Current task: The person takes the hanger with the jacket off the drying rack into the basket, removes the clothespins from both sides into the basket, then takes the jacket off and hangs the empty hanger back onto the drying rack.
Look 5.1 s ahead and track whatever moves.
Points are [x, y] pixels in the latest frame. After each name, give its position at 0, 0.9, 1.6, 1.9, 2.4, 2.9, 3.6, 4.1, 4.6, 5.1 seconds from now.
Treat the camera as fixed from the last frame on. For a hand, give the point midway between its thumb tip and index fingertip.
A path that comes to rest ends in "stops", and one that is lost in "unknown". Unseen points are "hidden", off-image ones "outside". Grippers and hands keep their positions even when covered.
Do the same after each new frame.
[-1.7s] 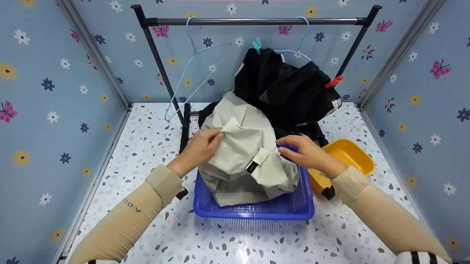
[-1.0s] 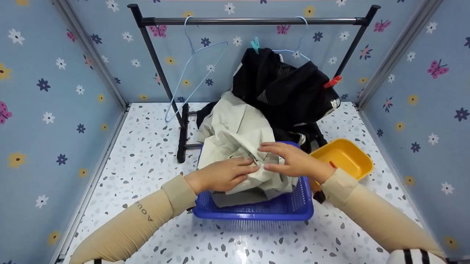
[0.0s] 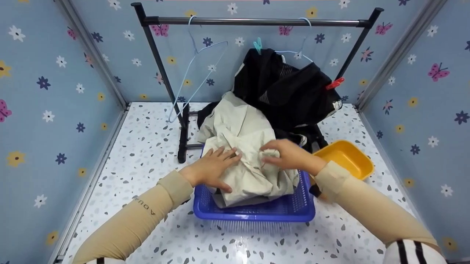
beige garment: [242, 152] [245, 153] [245, 152] [246, 150] [247, 150] [247, 155] [248, 159] [248, 161] [249, 163] [248, 167]
right hand: [256, 152] [260, 121] [254, 116] [252, 114] [258, 127] [264, 148] [273, 163] [270, 166] [254, 138] [243, 149]

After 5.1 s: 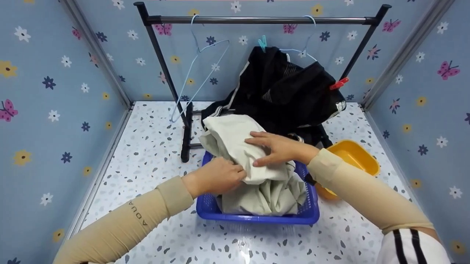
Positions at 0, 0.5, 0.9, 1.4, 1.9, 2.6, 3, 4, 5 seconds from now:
beige garment: [251, 167] [250, 174] [251, 176] [254, 179] [254, 179] [258, 183] [262, 186] stops
left hand: [235, 176] [233, 140] [234, 160] [235, 175] [241, 145] [241, 156] [245, 172] [244, 181] [246, 171]
right hand: [245, 149] [248, 163] [254, 177] [256, 185] [256, 186] [252, 142] [248, 151] [255, 185] [254, 171]

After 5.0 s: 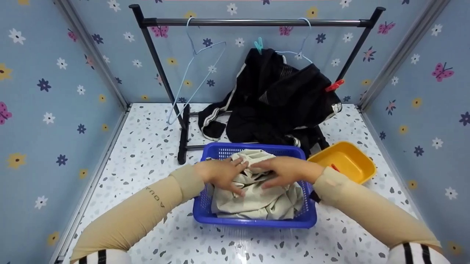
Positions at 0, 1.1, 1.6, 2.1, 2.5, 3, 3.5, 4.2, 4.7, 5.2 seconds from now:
beige garment: [256, 191] [241, 181] stops
blue plastic basket: [254, 188] [255, 188] [254, 188] [246, 182] stops
left hand: [243, 173] [204, 140] [202, 144] [193, 144] stops
right hand: [251, 173] [295, 152] [293, 155] [282, 150] [281, 144] [286, 117] [297, 97] [309, 78] [306, 65] [305, 59]

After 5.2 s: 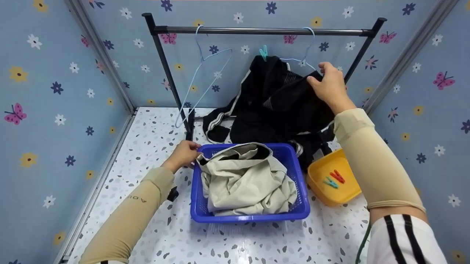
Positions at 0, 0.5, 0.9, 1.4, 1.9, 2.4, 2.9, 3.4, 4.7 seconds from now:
black jacket: [282, 104] [281, 103] [282, 102] [282, 101] [282, 105] [277, 112] [273, 118] [271, 123] [266, 123]
light blue wire hanger: [304, 60] [303, 60] [305, 56] [309, 52] [306, 60] [295, 71] [287, 82] [281, 88] [272, 84]
red clothespin: hidden [344, 88] [347, 85] [353, 82] [354, 86] [346, 91] [340, 96] [336, 98] [319, 98]
teal clothespin: [264, 53] [263, 53] [265, 49] [265, 47] [259, 54] [244, 69] [232, 83] [225, 95] [217, 100]
left hand: [196, 147] [196, 148] [196, 147] [197, 148] [195, 140] [214, 113] [216, 93] [215, 99] [208, 103]
right hand: [308, 67] [310, 68] [313, 63] [318, 60] [316, 66] [306, 74] [298, 85] [292, 91] [312, 95]

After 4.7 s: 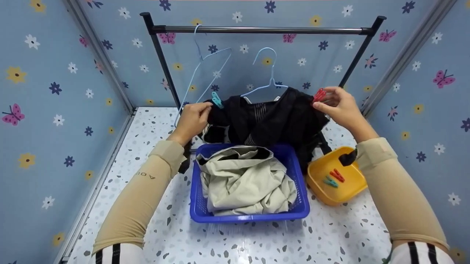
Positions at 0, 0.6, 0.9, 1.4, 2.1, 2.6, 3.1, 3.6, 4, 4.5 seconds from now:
black jacket: [266, 122] [262, 120] [261, 118] [258, 119] [255, 137] [253, 150] [253, 155] stops
light blue wire hanger: [272, 84] [266, 82] [266, 76] [264, 75] [260, 100] [260, 120] [258, 132] [257, 137] stops
red clothespin: [319, 97] [313, 98] [314, 92] [313, 93] [310, 115] [308, 135] [303, 147] [300, 153] stops
teal clothespin: [217, 100] [213, 98] [211, 92] [206, 91] [203, 116] [205, 135] [205, 146] [206, 150] [206, 152] [204, 154]
left hand: [208, 103] [203, 101] [205, 100] [199, 103] [196, 128] [198, 145] [198, 155] [199, 160] stops
right hand: [311, 94] [308, 102] [309, 98] [311, 99] [308, 121] [304, 141] [299, 152] [297, 158] [296, 157] [298, 146]

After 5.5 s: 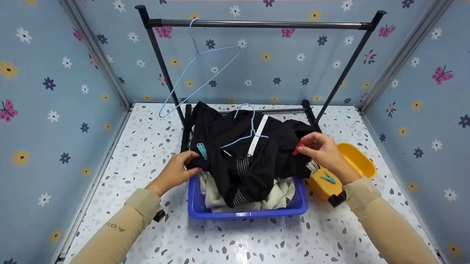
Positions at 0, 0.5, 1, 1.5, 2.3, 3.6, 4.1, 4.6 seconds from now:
red clothespin: [299, 148] [301, 146] [313, 140] [333, 137] [338, 153] [335, 168] [331, 174] [331, 174]
right hand: [295, 143] [299, 140] [310, 132] [323, 134] [329, 151] [325, 164] [329, 149] [323, 132]

